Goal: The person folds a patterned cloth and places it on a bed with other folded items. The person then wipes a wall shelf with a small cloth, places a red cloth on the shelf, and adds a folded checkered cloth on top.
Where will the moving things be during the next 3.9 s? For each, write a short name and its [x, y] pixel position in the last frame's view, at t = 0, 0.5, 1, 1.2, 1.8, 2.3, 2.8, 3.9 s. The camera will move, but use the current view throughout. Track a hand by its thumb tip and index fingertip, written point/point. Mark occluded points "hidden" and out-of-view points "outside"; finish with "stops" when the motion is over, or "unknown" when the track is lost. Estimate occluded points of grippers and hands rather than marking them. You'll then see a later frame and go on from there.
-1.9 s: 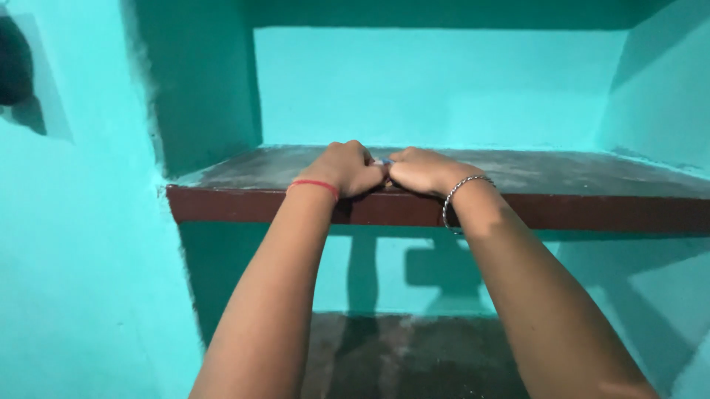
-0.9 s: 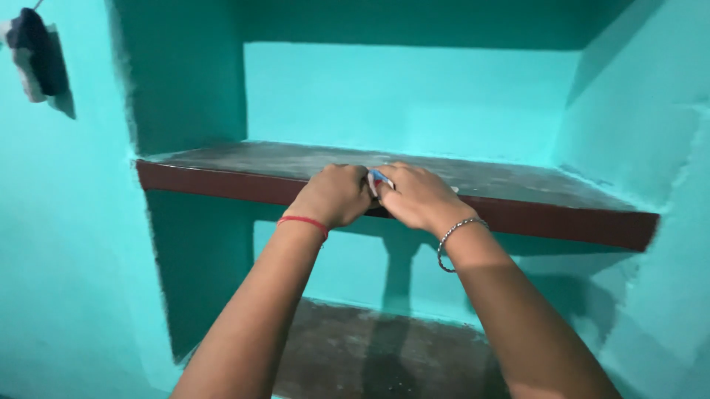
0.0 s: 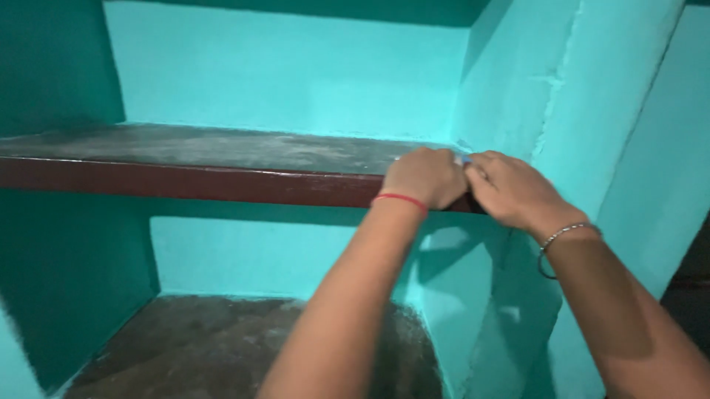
small multicolored cloth: [464, 163] [463, 172] [325, 174] [263, 174] [136, 165] [76, 158] [67, 155] hidden
left hand: [461, 165]/[447, 170] [449, 178]/[443, 175] [309, 179]/[312, 162] [244, 175]/[252, 157] [108, 168]/[123, 145] [52, 169]/[55, 143] [50, 170]/[44, 148] [70, 108]/[65, 89]
right hand: [470, 166]/[466, 170] [463, 177]/[464, 171] [321, 181]/[326, 163] [255, 177]/[263, 159] [126, 171]/[133, 145] [70, 168]/[84, 148] [60, 162]/[65, 145] [93, 155]/[103, 157]

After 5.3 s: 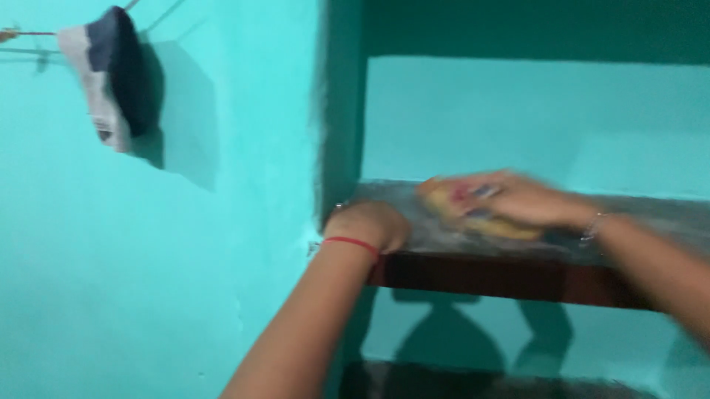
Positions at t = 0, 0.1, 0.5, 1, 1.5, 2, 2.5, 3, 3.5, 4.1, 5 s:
small multicolored cloth: [466, 206] [434, 214] [538, 218] [561, 212] [615, 201] outside outside [662, 236] [637, 268] outside outside
left hand: [389, 228]/[384, 231] [391, 227]/[383, 230] [396, 231]/[384, 235] [562, 221]/[509, 179] [581, 223]/[541, 205] [572, 218]/[530, 201] [567, 207]/[518, 205] [576, 241]/[548, 248] [553, 316]/[543, 260] outside outside
right hand: [474, 200]/[465, 197] [440, 220]/[424, 205] [557, 223]/[530, 210] [532, 228]/[505, 216] [627, 200]/[603, 190] outside outside [691, 241]/[642, 226] [614, 267]/[611, 233] outside outside

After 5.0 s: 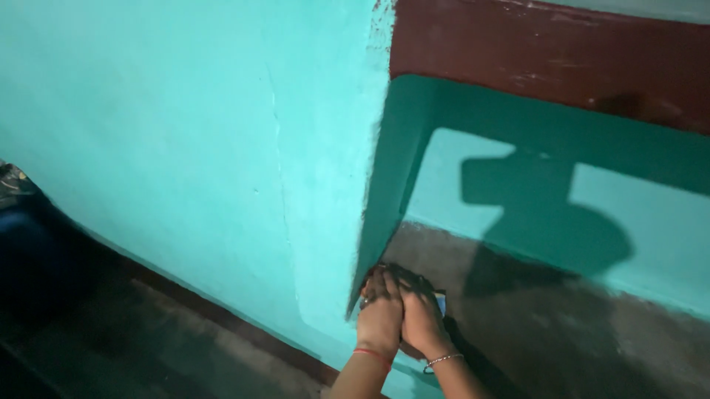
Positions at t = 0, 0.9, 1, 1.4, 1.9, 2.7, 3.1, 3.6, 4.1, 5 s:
small multicolored cloth: [405, 301] [422, 240] [424, 236] [426, 230] [439, 253] [439, 328] [402, 322] [406, 291] [434, 244] [442, 240]
left hand: [388, 300]/[382, 269] [405, 238]/[406, 221] [408, 232]/[409, 216] [411, 228]/[411, 212] [429, 256]/[429, 241] [425, 328]/[426, 301] [383, 329]/[388, 303] [378, 286]/[378, 264] [410, 242]/[410, 223] [425, 241]/[419, 222]
right hand: [396, 300]/[387, 271] [411, 245]/[408, 225] [413, 237]/[410, 220] [416, 233]/[410, 214] [438, 269]/[431, 246] [430, 350]/[426, 308] [390, 339]/[387, 306] [390, 307]/[389, 270] [421, 255]/[418, 224] [440, 255]/[432, 227]

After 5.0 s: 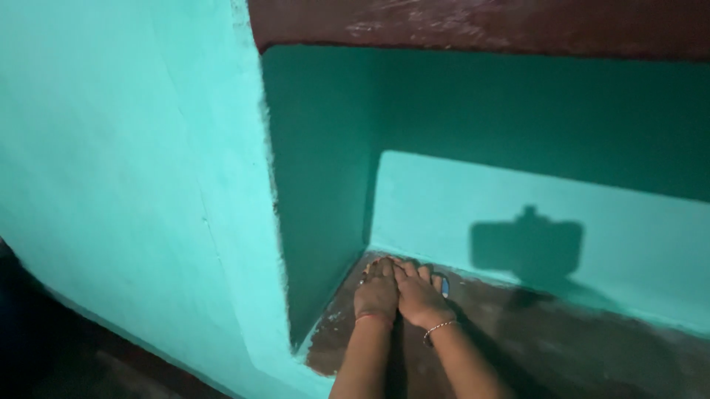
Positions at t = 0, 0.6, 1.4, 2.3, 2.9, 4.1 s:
small multicolored cloth: [405, 278] [435, 335] outside [475, 301] [482, 297] outside
left hand: [389, 280]/[384, 262] [416, 342]/[408, 309] outside/[451, 370] [469, 309]/[459, 281] [476, 306]/[464, 281] outside/[548, 384]
right hand: [402, 293]/[393, 265] [438, 369]/[422, 319] outside/[472, 386] [481, 319]/[470, 285] [482, 311]/[474, 280] outside

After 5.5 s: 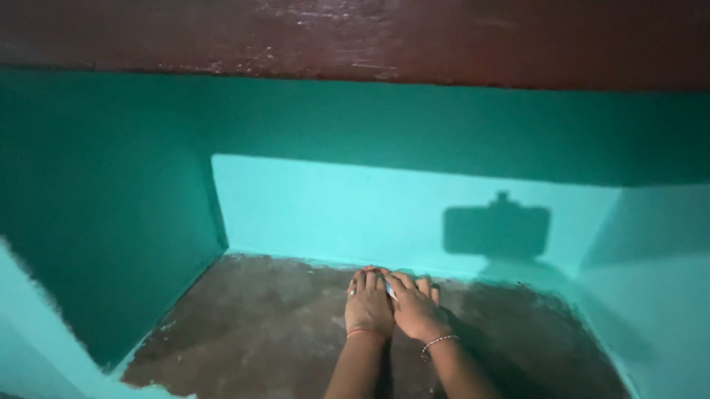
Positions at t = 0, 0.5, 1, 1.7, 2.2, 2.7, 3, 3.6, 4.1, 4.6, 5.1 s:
small multicolored cloth: [390, 286] [413, 349] outside [478, 328] [470, 281] [478, 289] [497, 330] outside [568, 358] [563, 289] [559, 260]
left hand: [389, 300]/[378, 275] [413, 369]/[396, 328] outside [476, 338]/[456, 303] [472, 288]/[454, 262] [481, 302]/[466, 271] [501, 351]/[482, 311] outside/[553, 382] [569, 380]/[557, 334] [560, 307]/[550, 271] [561, 280]/[553, 250]
right hand: [395, 304]/[385, 274] [418, 372]/[410, 335] outside [489, 337]/[473, 308] [477, 290]/[468, 267] [489, 305]/[478, 277] [511, 352]/[499, 317] outside [590, 382]/[579, 355] [574, 306]/[566, 284] [572, 273]/[569, 266]

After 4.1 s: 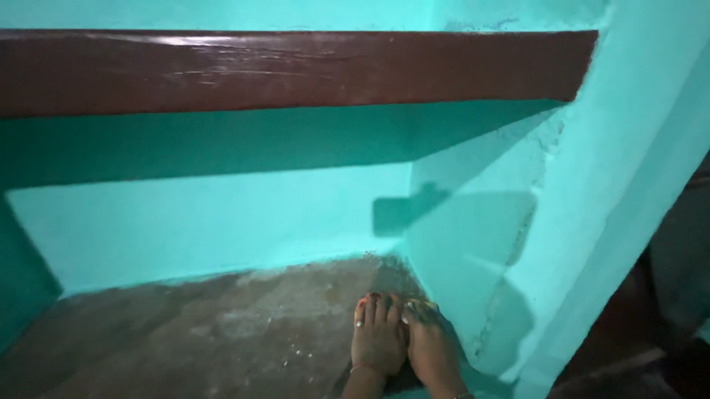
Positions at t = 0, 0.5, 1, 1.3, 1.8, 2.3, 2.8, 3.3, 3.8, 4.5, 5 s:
small multicolored cloth: [399, 310] [396, 261] [394, 240] [395, 241] [364, 243] [311, 239] [233, 260] [131, 288] [70, 289] [24, 310] outside
left hand: [402, 326]/[393, 295] [395, 274]/[388, 249] [396, 255]/[389, 233] [396, 252]/[393, 232] [361, 260]/[360, 241] [309, 252]/[307, 234] [229, 279]/[228, 254] [112, 302]/[124, 280] [61, 304]/[62, 280] [12, 336]/[3, 310] outside
right hand: [411, 322]/[405, 306] [403, 271]/[398, 256] [403, 247]/[401, 243] [404, 241]/[405, 242] [370, 244]/[368, 241] [325, 247]/[320, 235] [246, 270]/[242, 265] [150, 290]/[152, 290] [83, 298]/[88, 298] [44, 325]/[25, 312] [15, 396]/[1, 395]

